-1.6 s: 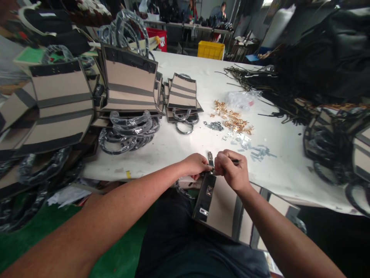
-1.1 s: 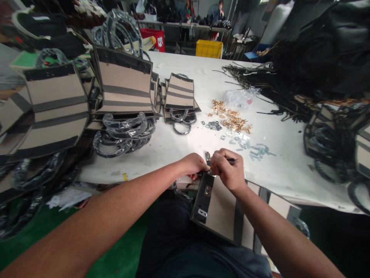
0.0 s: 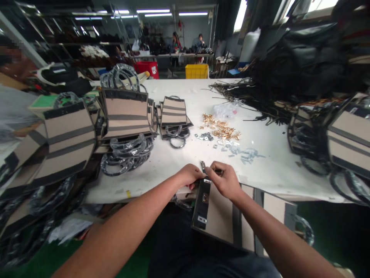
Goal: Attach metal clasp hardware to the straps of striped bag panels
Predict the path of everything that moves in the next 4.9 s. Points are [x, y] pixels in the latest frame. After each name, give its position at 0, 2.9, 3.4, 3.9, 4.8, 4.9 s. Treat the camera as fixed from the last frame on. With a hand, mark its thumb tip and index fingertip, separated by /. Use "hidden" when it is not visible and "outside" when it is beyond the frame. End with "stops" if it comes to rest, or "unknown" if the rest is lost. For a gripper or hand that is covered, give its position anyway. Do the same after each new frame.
striped bag panel with metal fittings: [243, 218] hidden [351, 138] stops
striped bag panel with loop handles: [174, 112] [164, 103] [179, 138] [182, 217] [188, 246] [185, 231]
dark-handled hand tool: [217, 171] hidden [235, 124] [248, 168] [265, 224] [253, 223]
right hand: [206, 171]/[213, 182] [172, 106]/[177, 107] [212, 132]/[207, 136] [276, 226]/[245, 195] [248, 221]/[245, 222] [240, 219]/[239, 223]

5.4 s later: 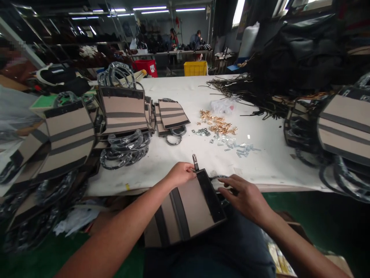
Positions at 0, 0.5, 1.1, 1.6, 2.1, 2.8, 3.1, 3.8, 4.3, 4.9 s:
striped bag panel with loop handles: [176, 214] [172, 210] [171, 209] [170, 207] [169, 209] [168, 214] [168, 213] [168, 214] [169, 214] [171, 211]
dark-handled hand tool: [232, 190] hidden hidden hidden hidden [230, 147] [211, 162] [200, 170] [202, 164] [208, 166]
left hand: [196, 177]/[198, 174] [194, 188]/[198, 179] [196, 192]/[197, 177] [194, 190]/[197, 177] [194, 192]/[196, 178] [197, 192]/[197, 179] [197, 191]/[197, 179] [195, 188]/[195, 179] [196, 180]/[198, 180] [196, 180]/[198, 181]
right hand: [222, 188]/[218, 182] [208, 184]/[204, 176] [208, 183]/[202, 173] [204, 182]/[198, 173] [227, 150]/[225, 149] [228, 152]/[228, 153] [207, 170]/[205, 170] [201, 176]/[197, 179] [197, 169]/[198, 169] [215, 144]/[219, 156]

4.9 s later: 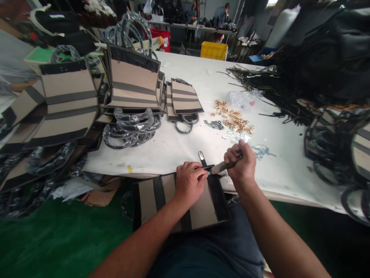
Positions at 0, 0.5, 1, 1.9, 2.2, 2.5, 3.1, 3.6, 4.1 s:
striped bag panel with loop handles: [173, 202] [173, 203] [173, 207] [174, 207] [175, 210] [173, 211] [176, 211] [177, 209] [177, 208]
dark-handled hand tool: [225, 164] [222, 163] [202, 173] [232, 162] [216, 168] [219, 169] [221, 165] [223, 170] [215, 167]
left hand: [205, 175]/[207, 176] [203, 173]/[204, 166] [201, 171]/[198, 171] [203, 172]/[202, 172] [203, 172]/[201, 175] [203, 172]/[202, 174] [204, 173]/[202, 173] [205, 172]/[203, 170] [204, 172]/[203, 170]
right hand: [240, 141]/[241, 155] [211, 155]/[213, 168] [185, 171]/[199, 182] [229, 146]/[234, 164] [206, 158]/[214, 174] [210, 158]/[218, 172] [210, 157]/[215, 170] [216, 172]/[217, 173] [213, 173]/[211, 170]

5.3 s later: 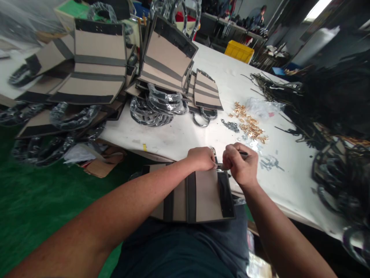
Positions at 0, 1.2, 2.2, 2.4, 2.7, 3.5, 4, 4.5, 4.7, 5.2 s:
striped bag panel with loop handles: [182, 193] [184, 188] [187, 183] stops
dark-handled hand tool: [234, 160] [227, 164] [236, 193] [232, 188] [232, 181] [232, 179] [231, 180] stops
left hand: [216, 167]/[213, 167] [217, 231]/[224, 197] [214, 216]/[225, 189] [215, 215]/[225, 189] [216, 215]/[225, 190] [218, 217]/[225, 194] [216, 216]/[224, 195] [216, 216]/[224, 195] [219, 217]/[222, 193] [217, 186]/[220, 180]
right hand: [227, 144]/[232, 161] [222, 170]/[223, 163] [232, 192]/[228, 183] [229, 187]/[225, 180] [229, 182]/[225, 179] [227, 181]/[225, 180] [227, 184]/[226, 181] stops

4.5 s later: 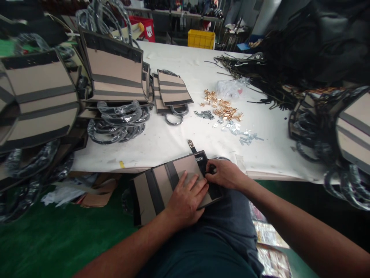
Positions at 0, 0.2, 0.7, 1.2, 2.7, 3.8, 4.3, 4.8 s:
dark-handled hand tool: [212, 170] [212, 170] [211, 170] [210, 170] [212, 174] [212, 178] stops
left hand: [207, 207]/[209, 185] [209, 207]/[207, 184] [199, 180]/[202, 172] [199, 169]/[202, 170] [211, 196]/[204, 172] [206, 213]/[206, 179] [206, 211]/[206, 178] [207, 197]/[206, 180]
right hand: [209, 175]/[208, 173] [209, 175]/[209, 173] [208, 175]/[208, 172] [209, 175]/[208, 172] [210, 179]/[208, 173] [208, 177]/[212, 178] stops

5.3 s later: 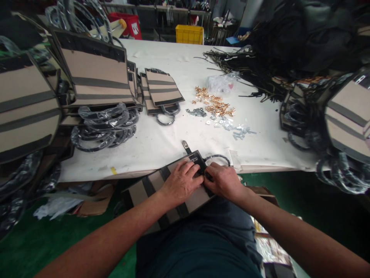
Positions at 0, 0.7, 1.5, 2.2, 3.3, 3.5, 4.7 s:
dark-handled hand tool: [209, 176] [207, 178] [215, 176] [242, 141] [221, 148] [235, 131] [203, 166]
small silver backing plate: hidden hidden hidden hidden hidden [231, 135] [199, 176]
left hand: [200, 183]/[201, 179] [205, 211]/[202, 179] [205, 212]/[202, 179] [199, 201]/[201, 173] [198, 208]/[200, 175] [195, 208]/[200, 175] [203, 210]/[198, 175]
right hand: [205, 176]/[208, 177] [204, 177]/[209, 178] [211, 179]/[207, 175] [235, 143]/[233, 141] [219, 151]/[216, 152] [233, 136]/[230, 135] [201, 173]/[197, 174]

